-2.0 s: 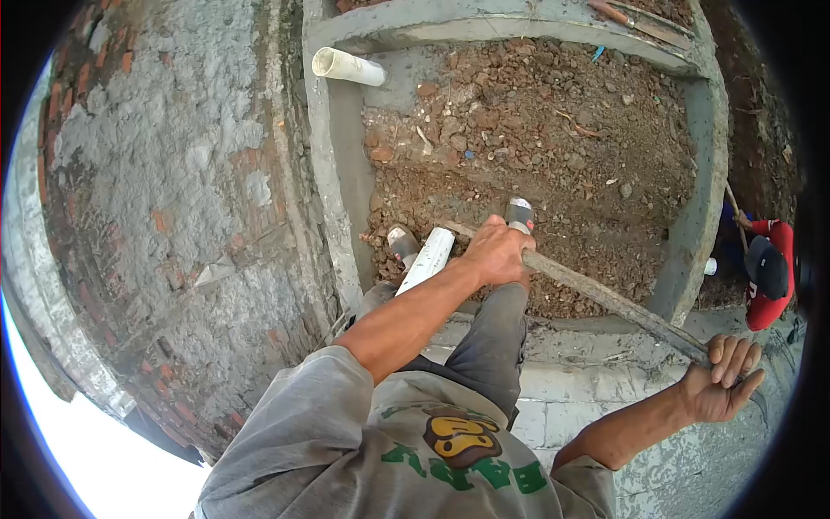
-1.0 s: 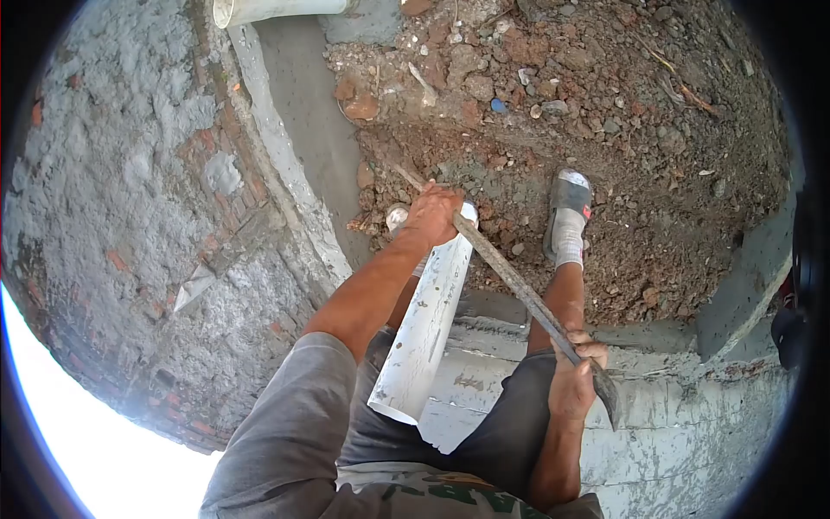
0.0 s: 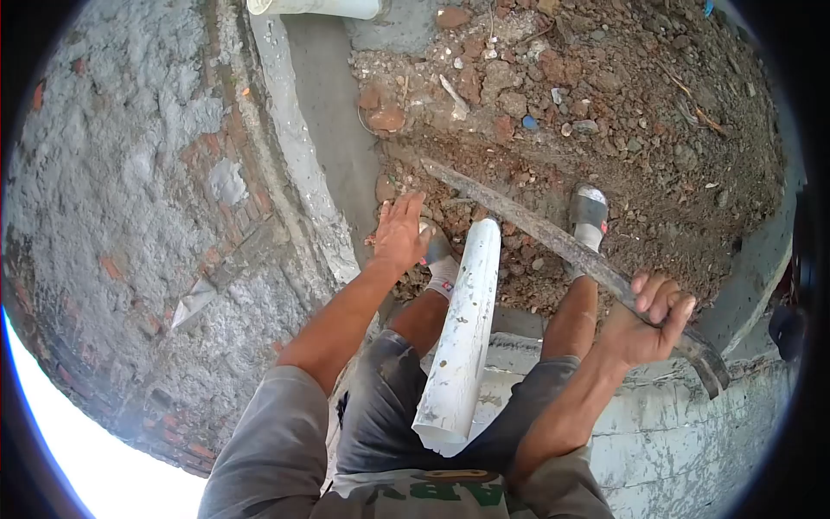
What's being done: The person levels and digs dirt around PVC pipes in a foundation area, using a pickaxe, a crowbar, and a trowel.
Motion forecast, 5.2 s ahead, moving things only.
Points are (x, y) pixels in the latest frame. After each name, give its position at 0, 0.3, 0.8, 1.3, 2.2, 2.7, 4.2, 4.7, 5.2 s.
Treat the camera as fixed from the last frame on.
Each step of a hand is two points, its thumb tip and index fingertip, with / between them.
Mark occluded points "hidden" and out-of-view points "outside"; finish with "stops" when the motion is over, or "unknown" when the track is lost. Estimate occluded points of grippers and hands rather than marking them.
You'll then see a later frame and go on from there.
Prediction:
metal crowbar: (571, 249) (567, 252) (687, 378) (594, 240) (569, 245) hidden (119, 429) (321, 279) (635, 405)
left hand: (433, 220)/(422, 183) (501, 214)/(499, 195) (615, 293)/(610, 279) (508, 205)/(506, 182) (527, 239)/(525, 222) unknown

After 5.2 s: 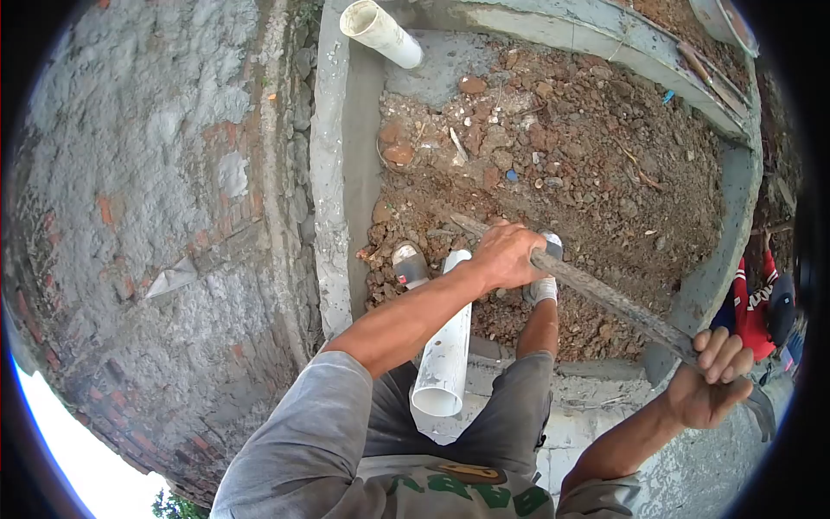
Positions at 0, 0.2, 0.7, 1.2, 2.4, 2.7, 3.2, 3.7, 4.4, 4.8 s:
metal crowbar: (603, 295) (657, 315) (530, 230) (543, 230) (538, 233) (528, 263) (656, 282) (511, 210) (527, 257) (658, 289)
left hand: (540, 273)/(532, 258) (624, 318)/(622, 298) (425, 246)/(425, 214) (498, 224)/(495, 213) (455, 222)/(456, 190) (481, 240)/(478, 229) (620, 278)/(619, 265) (439, 211)/(430, 180) (466, 231)/(464, 217) (626, 287)/(624, 269)

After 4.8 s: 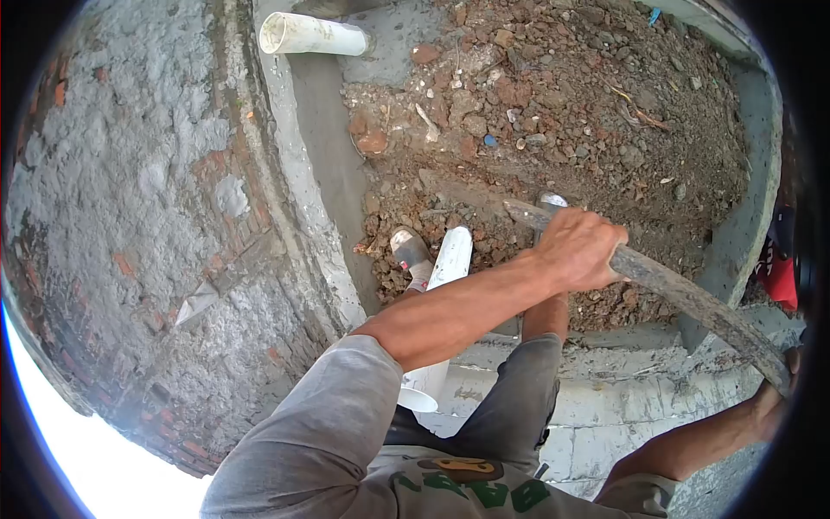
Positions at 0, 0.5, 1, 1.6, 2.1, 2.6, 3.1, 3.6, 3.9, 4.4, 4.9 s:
metal crowbar: (655, 276) (491, 194) (519, 234) (659, 278) (504, 202) (533, 243) (642, 244) (512, 195) (516, 190) (558, 252) (564, 220)
left hand: (610, 275)/(606, 251) (398, 212)/(391, 181) (464, 218)/(466, 208) (629, 275)/(632, 256) (424, 220)/(414, 187) (469, 219)/(465, 207) (626, 247)/(622, 238) (414, 213)/(406, 189) (460, 187)/(462, 158) (493, 221)/(476, 214) (542, 218)/(527, 207)

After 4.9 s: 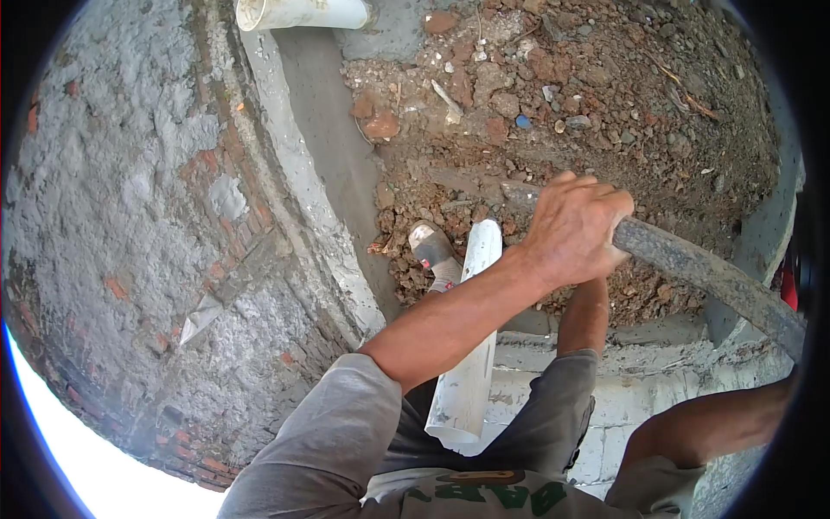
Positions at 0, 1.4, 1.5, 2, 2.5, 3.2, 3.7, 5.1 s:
metal crowbar: (655, 247) (654, 250) (673, 255) (559, 180) (544, 251) (619, 230) (568, 184) (637, 244)
left hand: (621, 237)/(607, 224) (599, 244)/(595, 225) (630, 244)/(628, 227) (455, 180)/(447, 154) (488, 203)/(469, 195) (569, 213)/(554, 194) (522, 205)/(521, 169) (576, 223)/(570, 186)

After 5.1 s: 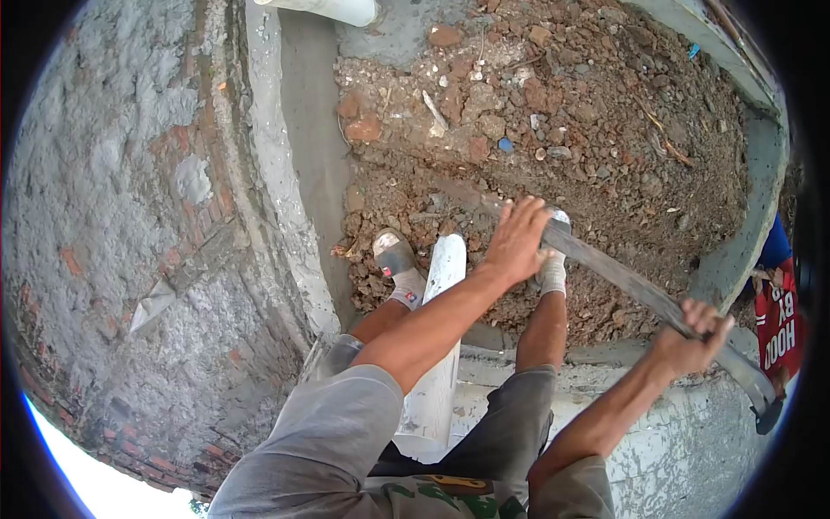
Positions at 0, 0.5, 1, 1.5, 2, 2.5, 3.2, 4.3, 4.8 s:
metal crowbar: (610, 270) (550, 230) (597, 250) (652, 320) (590, 236) (585, 266) (754, 278) hidden hidden
left hand: (550, 246)/(549, 212) (516, 226)/(522, 198) (572, 229)/(578, 227) (621, 301)/(627, 288) (548, 230)/(560, 203) (524, 243)/(525, 229) (698, 197)/(711, 186) (406, 399)/(397, 394) (411, 399)/(400, 396)
right hand: (730, 320)/(710, 329) (637, 259)/(631, 265) (689, 342)/(681, 347) unknown

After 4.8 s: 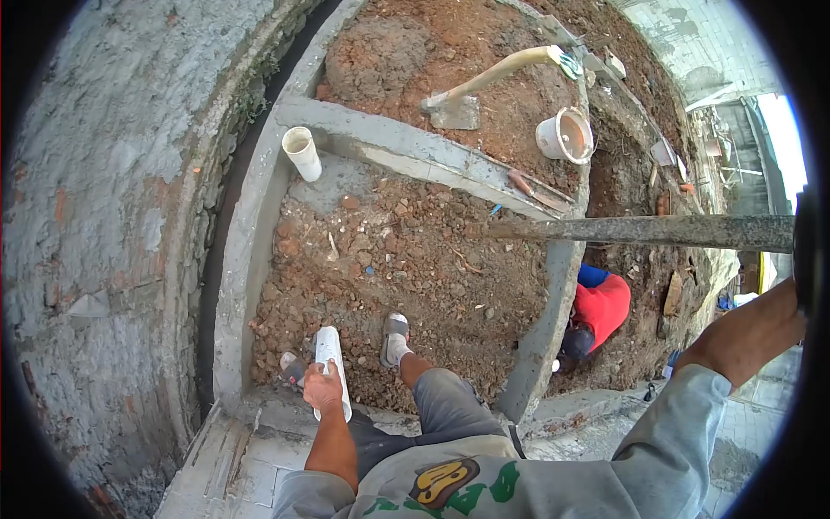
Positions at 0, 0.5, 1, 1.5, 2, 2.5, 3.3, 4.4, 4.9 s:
metal crowbar: (648, 230) (554, 209) (585, 195) (595, 214) (595, 214) (600, 211) (629, 176) hidden hidden
wooden-handled hoe: (482, 80) (482, 80) (482, 80) (482, 80) (482, 80) (482, 80) (482, 80) (536, 15) (534, 4)
trowel with pale handle: hidden (564, 139) (564, 139) (564, 139) (564, 139) (564, 139) (564, 139) (565, 136) (615, 106)
left hand: (332, 365)/(323, 370) (325, 359)/(315, 366) (339, 302)/(327, 303) (356, 306)/(346, 307) (348, 127)/(339, 137) (315, 122)/(304, 130) (538, 72)/(539, 44) (548, 1)/outside (449, 29)/(428, 27)

